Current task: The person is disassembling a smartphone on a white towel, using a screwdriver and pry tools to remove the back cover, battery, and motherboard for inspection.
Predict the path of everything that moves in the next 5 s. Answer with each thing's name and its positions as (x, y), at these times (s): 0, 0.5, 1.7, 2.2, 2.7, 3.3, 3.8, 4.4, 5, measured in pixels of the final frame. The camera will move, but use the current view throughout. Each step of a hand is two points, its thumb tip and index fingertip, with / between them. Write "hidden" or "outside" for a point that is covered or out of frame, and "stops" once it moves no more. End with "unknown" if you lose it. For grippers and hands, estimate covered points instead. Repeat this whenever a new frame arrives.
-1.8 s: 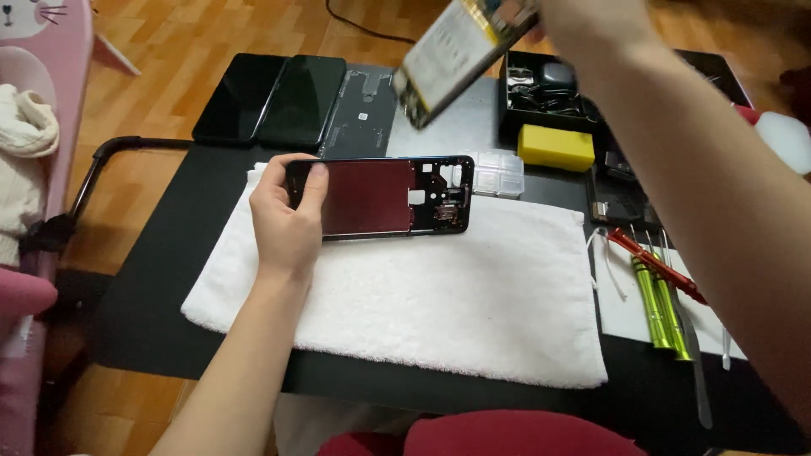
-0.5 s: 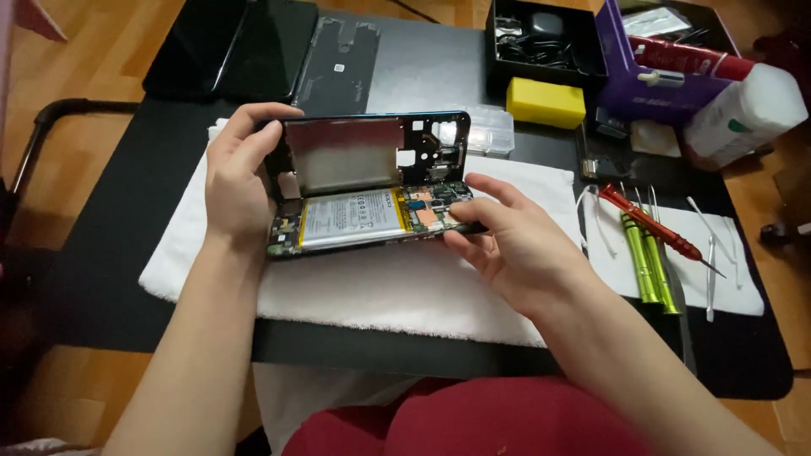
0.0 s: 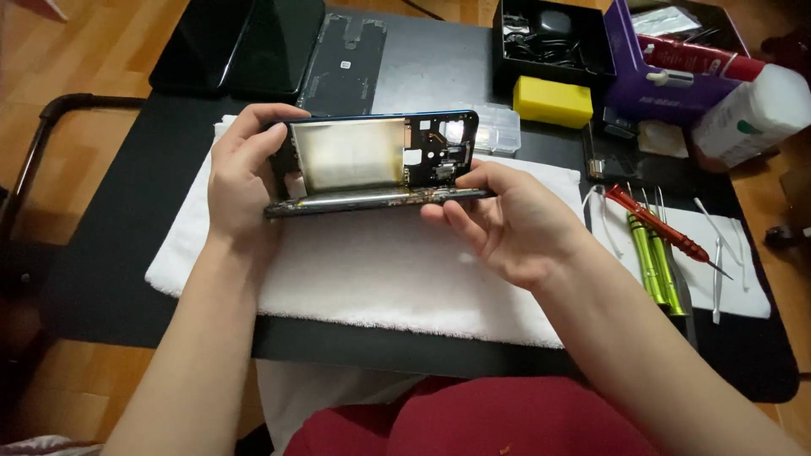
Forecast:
phone body with screen and battery: (378, 201) (372, 175) (377, 170) (375, 166) (378, 158) (423, 92) (473, 65) (490, 51) (521, 66)
blue-edged phone midframe: (374, 152) (372, 130) (377, 133) (375, 129) (378, 122) (426, 40) hidden hidden hidden
left hand: (281, 132)/(303, 122) (261, 119)/(311, 127) (300, 153)/(303, 133) (303, 204)/(297, 187) (297, 193)/(299, 180) (323, 125)/(318, 118) (396, 96)/(397, 104) (459, 90)/(446, 92) (475, 105)/(462, 107)
right hand: (459, 187)/(472, 176) (466, 117)/(451, 159) (464, 158)/(460, 121) (472, 158)/(468, 130) (472, 178)/(475, 157) (508, 120)/(522, 105) (520, 108)/(533, 96) (535, 95)/(528, 93) (484, 102)/(453, 129)

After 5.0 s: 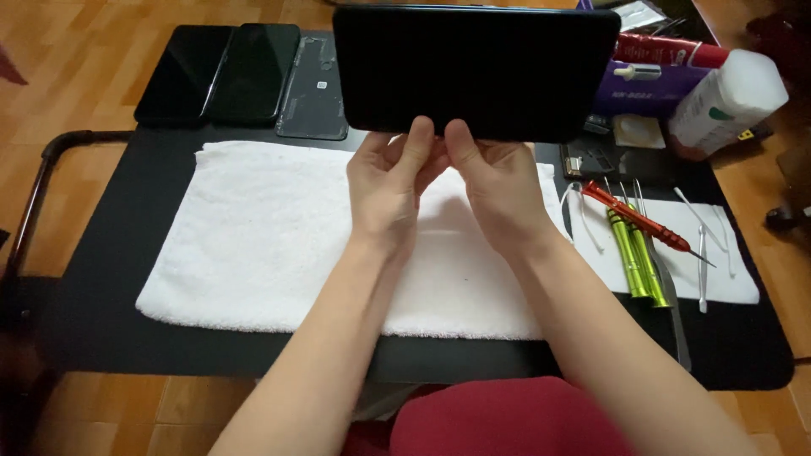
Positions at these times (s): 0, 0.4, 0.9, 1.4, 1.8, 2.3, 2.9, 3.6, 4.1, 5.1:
phone body with screen and battery: (471, 76) (478, 85) (448, 91) (452, 98) (456, 95) (457, 110) (440, 130) (443, 165) (432, 184) (437, 187)
blue-edged phone midframe: hidden hidden hidden hidden hidden hidden hidden (444, 119) (435, 143) (443, 143)
left hand: (432, 116)/(424, 119) (378, 119)/(380, 121) (339, 130)/(353, 129) (367, 144)/(359, 119) (349, 148)/(355, 117) (176, 108)/(201, 137) (334, 130)/(344, 116) (361, 148)/(364, 138) (352, 146)/(356, 142) (404, 150)/(405, 152)
right hand: (437, 113)/(414, 141) (460, 132)/(442, 134) (519, 133)/(514, 141) (519, 134)/(517, 137) (528, 133)/(525, 141) (526, 143)/(532, 152) (513, 153)/(513, 161) (529, 155)/(524, 138) (504, 164)/(508, 142) (486, 156)/(481, 137)

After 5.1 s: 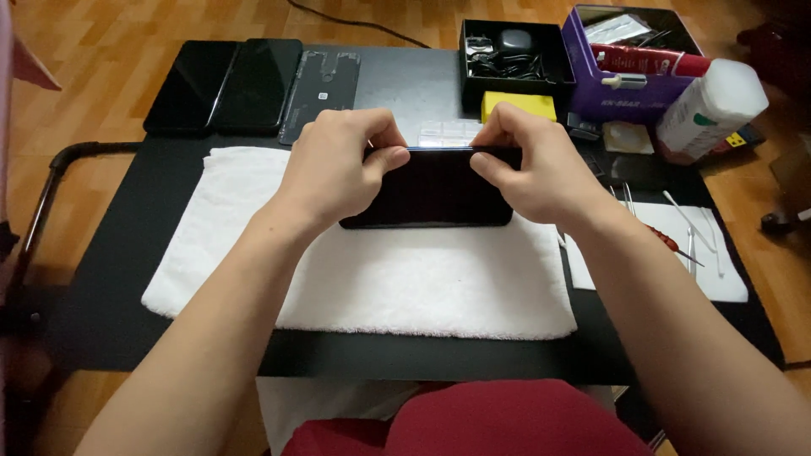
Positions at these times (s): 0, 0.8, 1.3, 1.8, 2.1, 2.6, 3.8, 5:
phone body with screen and battery: (431, 190) (443, 193) (432, 193) (411, 196) (408, 196) (410, 195) (425, 185) (440, 192)
blue-edged phone midframe: (436, 148) (453, 151) (435, 153) (404, 156) (400, 157) (408, 151) (414, 151) (445, 155)
left hand: (398, 155)/(400, 157) (432, 150)/(435, 154) (400, 161)/(391, 147) (367, 165)/(370, 153) (365, 165)/(368, 154) (389, 149)/(391, 155) (399, 163)/(403, 149) (436, 161)/(430, 172)
right hand: (477, 160)/(472, 142) (471, 153)/(467, 147) (475, 157)/(473, 149) (433, 164)/(420, 159) (426, 160)/(418, 165) (424, 160)/(417, 156) (437, 156)/(428, 157) (456, 163)/(450, 164)

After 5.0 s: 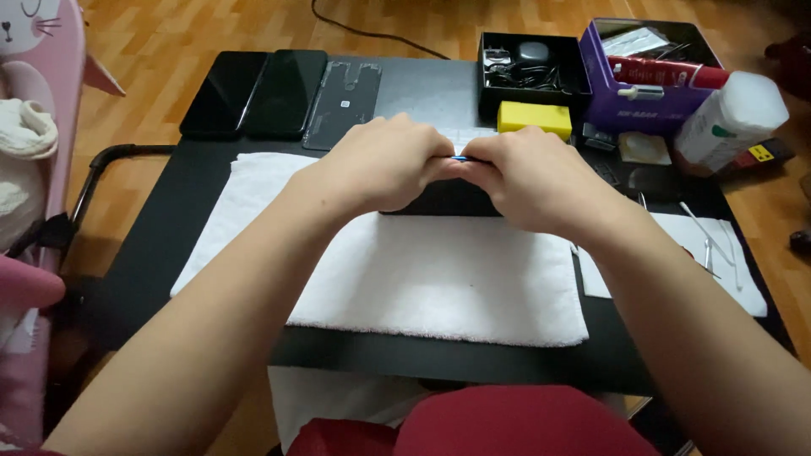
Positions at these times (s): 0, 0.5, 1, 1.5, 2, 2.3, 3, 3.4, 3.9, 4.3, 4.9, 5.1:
phone body with screen and battery: (454, 194) (461, 193) (483, 198) (481, 197) (504, 194) (482, 177) (485, 177) (471, 190) (481, 187) (442, 166) (439, 154) (449, 155)
blue-edged phone midframe: (460, 158) (468, 163) (495, 160) (493, 158) (538, 149) (532, 88) hidden hidden hidden hidden (443, 132) (449, 128)
left hand: (451, 164)/(445, 174) (452, 164)/(452, 167) (499, 171)/(475, 190) (496, 168)/(472, 186) (540, 153)/(509, 177) (527, 93)/(505, 130) (432, 80)/(446, 99) (421, 101)/(434, 111) (434, 110)/(440, 115) (385, 129)/(393, 134) (410, 137)/(410, 113) (409, 134)/(407, 111)
right hand: (470, 166)/(464, 167) (489, 175)/(481, 160) (571, 151)/(534, 168) (562, 147)/(539, 172) (575, 134)/(534, 151) (562, 114)/(541, 115) (499, 73)/(486, 95) (478, 76)/(459, 111) (442, 79)/(440, 115) (465, 149)/(478, 178) (465, 156)/(480, 153) (502, 149)/(502, 136)

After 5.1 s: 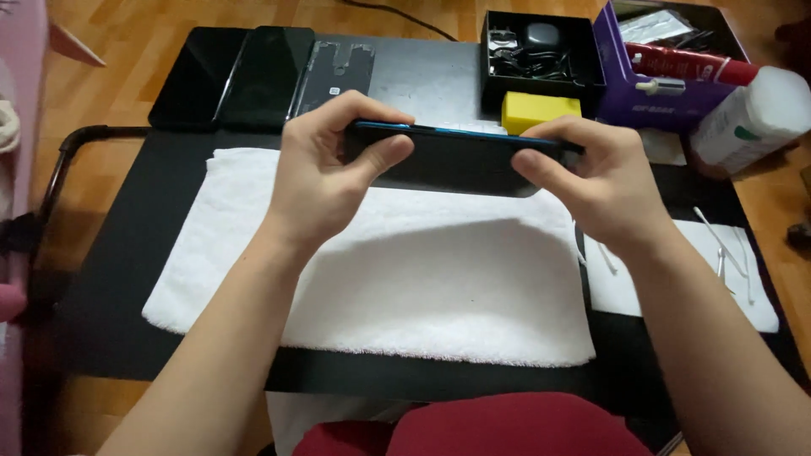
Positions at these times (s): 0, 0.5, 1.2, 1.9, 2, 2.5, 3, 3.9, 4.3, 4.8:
phone body with screen and battery: (456, 163) (455, 176) (457, 187) (456, 188) (462, 174) (465, 142) (463, 166) (466, 170) hidden hidden
blue-edged phone midframe: (456, 133) (455, 138) hidden hidden hidden hidden (463, 183) (463, 187) (492, 190) (508, 185)
left hand: (412, 141)/(410, 115) (398, 145)/(397, 126) (381, 134)/(389, 163) (375, 143)/(379, 167) (390, 152)/(393, 193) (380, 140)/(354, 190) (382, 159)/(353, 234) (430, 174)/(428, 177) (500, 176)/(477, 165) (498, 169)/(492, 173)
right hand: (515, 157)/(515, 141) (522, 158)/(523, 140) (545, 143)/(522, 175) (562, 149)/(536, 143) (571, 146)/(543, 142) (537, 142)/(524, 123) (525, 189)/(518, 186) (518, 169)/(512, 177) (520, 166)/(520, 176) (546, 170)/(542, 161)

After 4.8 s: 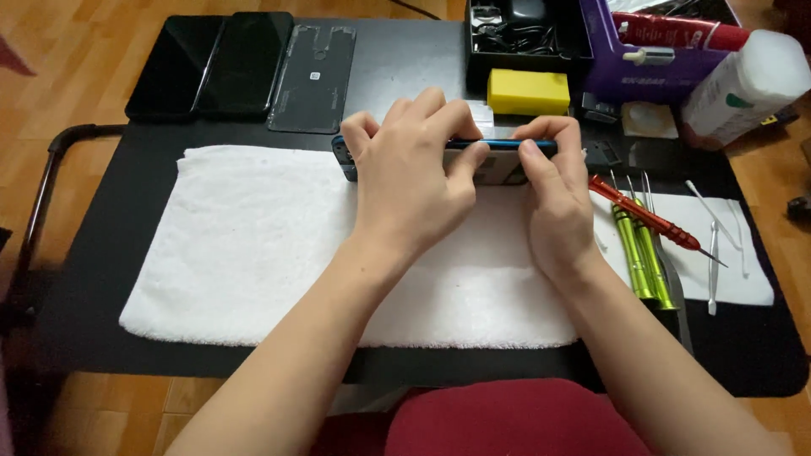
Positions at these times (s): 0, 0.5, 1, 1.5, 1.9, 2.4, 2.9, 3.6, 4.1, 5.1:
blue-edged phone midframe: (488, 165) (468, 157) (444, 154) (434, 171) (434, 173) (435, 174) (434, 222) (424, 223) (416, 239) (436, 226)
left hand: (477, 148)/(471, 153) (461, 130)/(459, 137) (339, 116)/(358, 120) (323, 136)/(351, 143) (333, 136)/(350, 146) (381, 143)/(363, 155) (388, 168)/(372, 191) (345, 183)/(363, 183) (369, 176)/(363, 181) (409, 243)/(367, 196)
right hand: (527, 147)/(523, 138) (521, 134)/(523, 138) (528, 123)/(518, 125) (531, 138)/(518, 140) (535, 136)/(522, 140) (497, 145)/(515, 143) (477, 176)/(493, 172) (399, 111)/(427, 168) (371, 116)/(410, 164) (604, 157)/(619, 167)

